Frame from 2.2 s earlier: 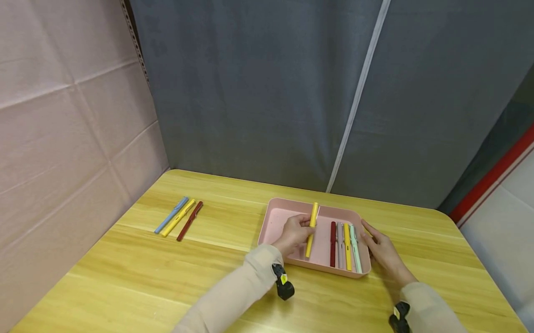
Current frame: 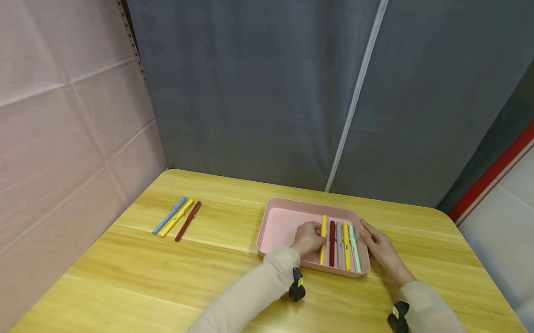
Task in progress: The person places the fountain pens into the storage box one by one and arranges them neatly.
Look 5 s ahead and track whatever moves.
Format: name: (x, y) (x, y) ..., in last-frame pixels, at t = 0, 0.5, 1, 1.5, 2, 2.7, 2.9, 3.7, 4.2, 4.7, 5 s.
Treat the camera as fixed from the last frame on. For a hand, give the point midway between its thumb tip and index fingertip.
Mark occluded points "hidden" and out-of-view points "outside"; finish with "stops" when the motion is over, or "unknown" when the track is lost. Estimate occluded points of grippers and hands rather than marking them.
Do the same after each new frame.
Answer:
left hand: (326, 237) (327, 238) (326, 240) (326, 239) (326, 239) (324, 231) (322, 229) (316, 226) (309, 222) (300, 216) (293, 213)

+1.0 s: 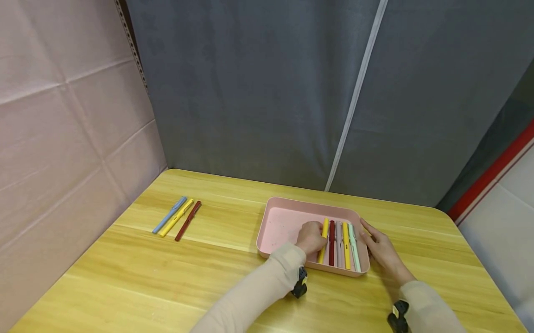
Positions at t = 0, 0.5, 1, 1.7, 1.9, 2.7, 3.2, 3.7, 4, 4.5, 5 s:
left hand: (326, 240) (326, 238) (326, 238) (324, 231) (321, 228) (316, 225) (309, 222) (300, 216) (293, 212) (280, 208) (268, 205)

